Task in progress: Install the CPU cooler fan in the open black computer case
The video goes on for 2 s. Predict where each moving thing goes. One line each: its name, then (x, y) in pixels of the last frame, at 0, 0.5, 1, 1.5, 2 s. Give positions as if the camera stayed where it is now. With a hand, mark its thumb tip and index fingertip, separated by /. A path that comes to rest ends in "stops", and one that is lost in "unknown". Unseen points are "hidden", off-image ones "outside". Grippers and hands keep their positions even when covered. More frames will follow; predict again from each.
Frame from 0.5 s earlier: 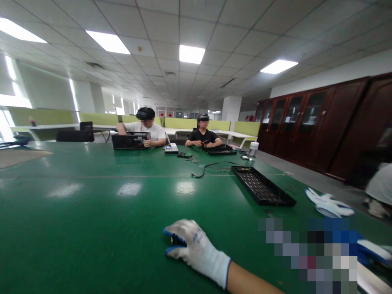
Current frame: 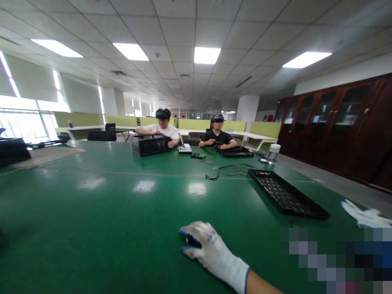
open black computer case: (151, 145) (151, 145) (142, 170) hidden hidden
black and yellow screwdriver: (189, 240) (198, 221) (193, 222) (211, 210) (227, 197)
right hand: (185, 254)/(182, 230) (194, 223)/(193, 212) (190, 235)/(185, 218) (208, 210)/(209, 202) (224, 216)/(217, 185)

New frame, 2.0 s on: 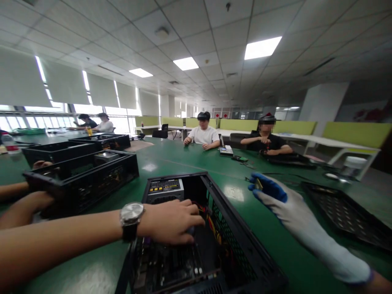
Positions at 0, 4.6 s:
open black computer case: (190, 237) (135, 166)
black and yellow screwdriver: (258, 185) (235, 196)
left hand: (192, 243)/(203, 232) (203, 206)/(210, 193)
right hand: (254, 191)/(253, 179) (233, 198)/(231, 195)

